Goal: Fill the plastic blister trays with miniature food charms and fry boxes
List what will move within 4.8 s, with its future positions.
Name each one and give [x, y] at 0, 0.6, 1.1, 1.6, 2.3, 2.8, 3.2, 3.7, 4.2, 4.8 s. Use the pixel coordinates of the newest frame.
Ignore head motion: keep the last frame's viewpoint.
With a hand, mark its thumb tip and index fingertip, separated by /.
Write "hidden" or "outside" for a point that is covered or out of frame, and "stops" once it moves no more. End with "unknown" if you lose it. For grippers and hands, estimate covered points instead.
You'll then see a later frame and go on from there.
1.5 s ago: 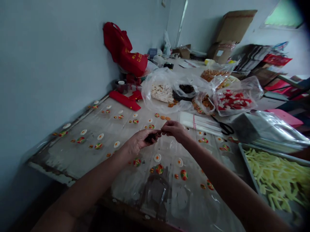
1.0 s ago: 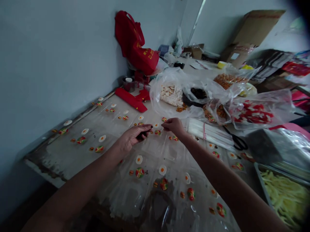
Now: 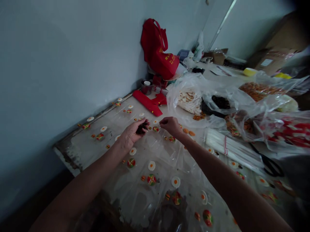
handful of dark brown miniature food charms: [141, 129] [142, 128] [136, 125] [119, 121] [124, 116] [125, 117] [113, 113] [105, 114] [111, 110] [116, 105]
left hand: [146, 119]/[146, 121] [146, 121]/[144, 118] [140, 118]/[138, 114] [122, 115]/[121, 112] [126, 112]/[125, 109] [128, 112]/[126, 109] [114, 108]/[112, 106] [102, 108]/[101, 107] [108, 105]/[108, 103] [113, 100]/[113, 99]
right hand: [162, 125]/[160, 123] [149, 127]/[148, 123] [145, 129]/[143, 125] [150, 120]/[148, 118] [145, 116]/[146, 116] [128, 116]/[125, 115] [134, 121]/[131, 121] [132, 127]/[131, 127] [132, 129]/[132, 130] [136, 108]/[134, 107]

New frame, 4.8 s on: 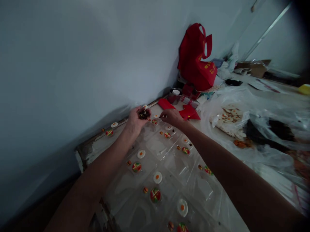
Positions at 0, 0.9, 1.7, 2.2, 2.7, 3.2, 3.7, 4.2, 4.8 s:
handful of dark brown miniature food charms: [144, 114] [132, 120] [129, 128] [102, 150] [96, 151] [108, 151] [92, 158] [102, 162] [118, 169]
left hand: [142, 108]/[142, 107] [131, 115]/[131, 114] [125, 120]/[130, 119] [95, 144]/[97, 142] [85, 144]/[93, 137] [97, 142]/[107, 136] [84, 150]/[92, 142] [97, 153]/[106, 145] [113, 151]/[123, 154]
right hand: [163, 119]/[160, 117] [153, 112]/[152, 111] [135, 131]/[131, 131] [129, 139]/[129, 139] [118, 128]/[118, 130] [109, 142]/[109, 142] [130, 130]/[129, 128] [133, 145]/[131, 147] [123, 160]/[115, 163]

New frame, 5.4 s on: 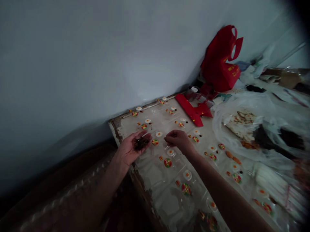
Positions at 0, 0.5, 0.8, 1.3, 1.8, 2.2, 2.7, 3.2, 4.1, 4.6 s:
handful of dark brown miniature food charms: [141, 142] [153, 154] [163, 163] [158, 159] [159, 159] [169, 161] [177, 167] [195, 176] [198, 205] [214, 216]
left hand: [140, 134]/[146, 131] [149, 140]/[158, 141] [164, 149]/[172, 151] [160, 149]/[167, 147] [162, 150]/[168, 147] [170, 149]/[177, 151] [182, 160]/[188, 160] [202, 167]/[207, 167] [204, 197]/[210, 192] [223, 207]/[230, 204]
right hand: [166, 138]/[168, 138] [162, 139]/[161, 142] [170, 147]/[169, 149] [178, 159]/[178, 154] [176, 153]/[180, 156] [185, 157]/[179, 152] [205, 183]/[200, 179] [219, 191]/[211, 179] [233, 225]/[226, 219] outside/[228, 221]

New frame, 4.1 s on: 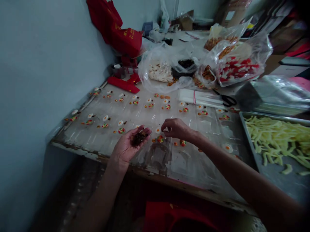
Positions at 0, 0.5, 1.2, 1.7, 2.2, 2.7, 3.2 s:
handful of dark brown miniature food charms: [139, 138] [151, 136] [171, 131] [181, 137] [188, 134] [197, 135] [206, 138]
left hand: [138, 131]/[143, 126] [152, 128]/[157, 124] [172, 121]/[177, 119] [179, 124]/[190, 127] [190, 124]/[197, 125] [198, 121]/[205, 124] [206, 126]/[217, 129]
right hand: [166, 133]/[162, 132] [162, 134]/[155, 132] [184, 133]/[184, 133] [189, 132]/[183, 131] [216, 140]/[210, 138] [219, 135]/[212, 130] [222, 133]/[216, 130]

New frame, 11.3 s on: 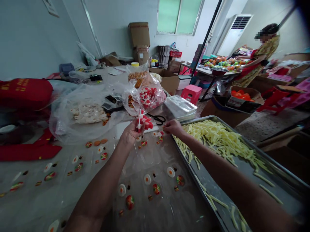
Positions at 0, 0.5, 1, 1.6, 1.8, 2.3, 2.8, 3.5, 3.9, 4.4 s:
handful of red and white miniature charms: [144, 122] [135, 125] [140, 129] [139, 132] [135, 136] [126, 135] [128, 140] [99, 147] [103, 148] [68, 180]
left hand: [139, 119]/[140, 119] [128, 121]/[130, 120] [134, 125]/[137, 125] [133, 130]/[134, 129] [130, 135]/[132, 133] [121, 135]/[122, 133] [123, 138]/[125, 137] [94, 146]/[96, 142] [99, 147]/[100, 144] [63, 182]/[68, 173]
right hand: [165, 127]/[165, 128] [158, 136]/[159, 136] [165, 135]/[164, 137] [145, 138]/[150, 139] [147, 138]/[153, 140] [146, 135]/[149, 135] [133, 140]/[130, 139] [129, 141]/[129, 139] [111, 149]/[114, 148] [108, 146]/[112, 148]

